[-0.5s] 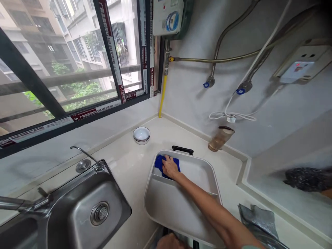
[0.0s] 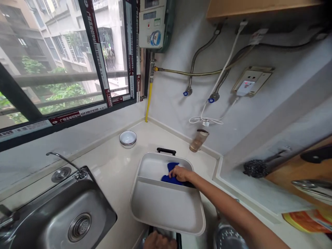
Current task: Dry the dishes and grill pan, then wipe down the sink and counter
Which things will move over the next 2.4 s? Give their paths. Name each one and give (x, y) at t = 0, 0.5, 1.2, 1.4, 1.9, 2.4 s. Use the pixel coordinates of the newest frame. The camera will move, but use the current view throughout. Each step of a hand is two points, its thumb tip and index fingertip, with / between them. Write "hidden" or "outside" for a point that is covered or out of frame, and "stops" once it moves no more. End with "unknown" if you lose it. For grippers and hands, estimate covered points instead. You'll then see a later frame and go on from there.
divided grill pan with black handles: hidden (168, 192) (166, 192) (167, 189) (167, 188) (164, 185)
blue cloth: (158, 169) (165, 171) (179, 190) (173, 200) (145, 195) (179, 210)

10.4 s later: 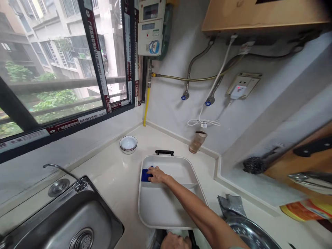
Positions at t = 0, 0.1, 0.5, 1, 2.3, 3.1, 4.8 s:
divided grill pan with black handles: hidden (169, 188) (170, 186) (157, 181) stops
blue cloth: (147, 174) (147, 174) (173, 171) (172, 170) (169, 207) (160, 164) (158, 155)
right hand: (149, 179)/(146, 175) (151, 179)/(148, 175) (180, 175)/(177, 171) (177, 166)/(175, 163) (173, 212)/(165, 211) (163, 161)/(163, 155) (165, 154)/(163, 148)

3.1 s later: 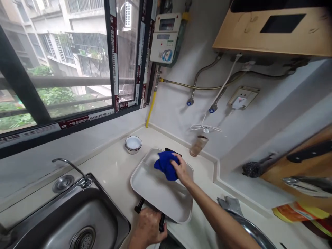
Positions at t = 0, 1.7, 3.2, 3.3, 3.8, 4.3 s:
blue cloth: (167, 165) (163, 157) (140, 177) (140, 177) (161, 191) (174, 195)
left hand: (164, 226)/(160, 223) (161, 223)/(158, 223) (162, 223)/(159, 222) (161, 222)/(159, 221) (160, 216)/(158, 217) (162, 216)/(159, 216)
right hand: (171, 162)/(170, 157) (169, 156)/(167, 150) (145, 181)/(140, 171) (144, 185)/(142, 170) (168, 198)/(166, 189) (177, 183)/(181, 189)

